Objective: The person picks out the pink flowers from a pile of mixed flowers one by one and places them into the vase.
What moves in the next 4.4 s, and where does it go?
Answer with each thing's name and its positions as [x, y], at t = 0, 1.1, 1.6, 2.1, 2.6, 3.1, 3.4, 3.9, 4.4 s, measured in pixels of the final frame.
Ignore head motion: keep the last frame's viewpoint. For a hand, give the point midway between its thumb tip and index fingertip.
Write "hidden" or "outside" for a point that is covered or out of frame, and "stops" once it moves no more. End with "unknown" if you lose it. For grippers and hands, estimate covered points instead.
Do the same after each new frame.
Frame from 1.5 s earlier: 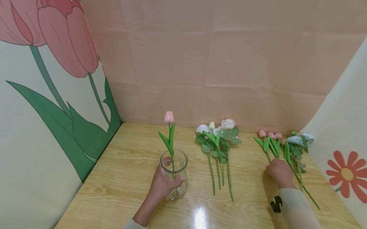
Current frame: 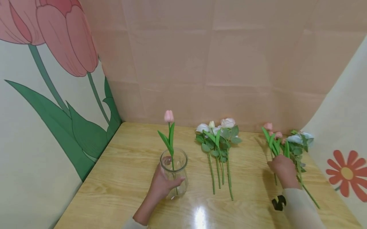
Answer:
pink tulip with green leaves: [271, 150] [269, 144] [262, 141] [255, 139] [250, 136] [243, 134] [239, 132] [235, 129] [233, 126]
right hand: [281, 165] [276, 160] [270, 158] [263, 157] [257, 155] [250, 153] [245, 151] [242, 150] [237, 148]

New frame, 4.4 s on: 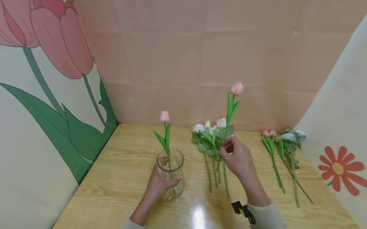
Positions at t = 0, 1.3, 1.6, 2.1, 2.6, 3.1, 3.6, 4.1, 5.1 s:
pink tulip with green leaves: [228, 125] [209, 118] [207, 117] [199, 117] [191, 121] [182, 128] [179, 131] [177, 135] [177, 151]
right hand: [233, 146] [211, 141] [209, 140] [201, 138] [194, 144] [189, 149] [187, 151] [187, 156] [187, 158]

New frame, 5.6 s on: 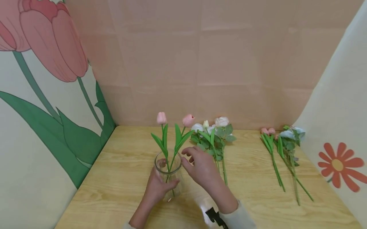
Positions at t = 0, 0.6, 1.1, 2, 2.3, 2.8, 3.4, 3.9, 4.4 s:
right hand: [192, 157] [214, 154] [221, 154] [236, 157] [241, 158] [248, 158] [257, 159] [265, 159] [273, 160]

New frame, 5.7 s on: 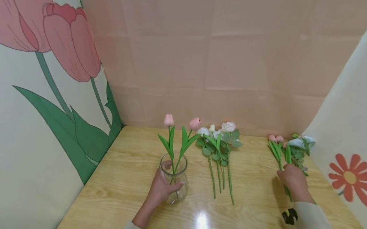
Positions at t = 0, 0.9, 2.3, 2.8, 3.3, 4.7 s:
pink tulip with green leaves: [280, 160] hidden [288, 159] [286, 157] [281, 153] [266, 146]

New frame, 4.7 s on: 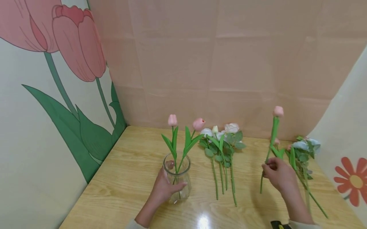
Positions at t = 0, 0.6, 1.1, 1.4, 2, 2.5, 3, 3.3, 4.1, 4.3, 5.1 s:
pink tulip with green leaves: [270, 148] [266, 146] [262, 144] [258, 143] [250, 141] [246, 140] [240, 137] [236, 136] [226, 131] [223, 129] [212, 124]
right hand: [274, 163] [269, 161] [264, 161] [260, 161] [252, 160] [246, 159] [240, 157] [236, 156] [226, 153] [222, 151] [210, 145]

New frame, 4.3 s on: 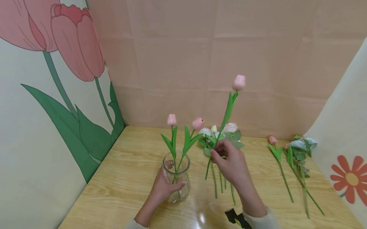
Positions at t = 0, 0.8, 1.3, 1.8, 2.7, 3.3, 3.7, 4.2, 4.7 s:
pink tulip with green leaves: [222, 128] [211, 123] [205, 123] [197, 129] [179, 151] [178, 155] stops
right hand: [221, 150] [209, 144] [203, 143] [197, 151] [191, 157] [192, 159] [197, 158] [213, 158] [220, 159]

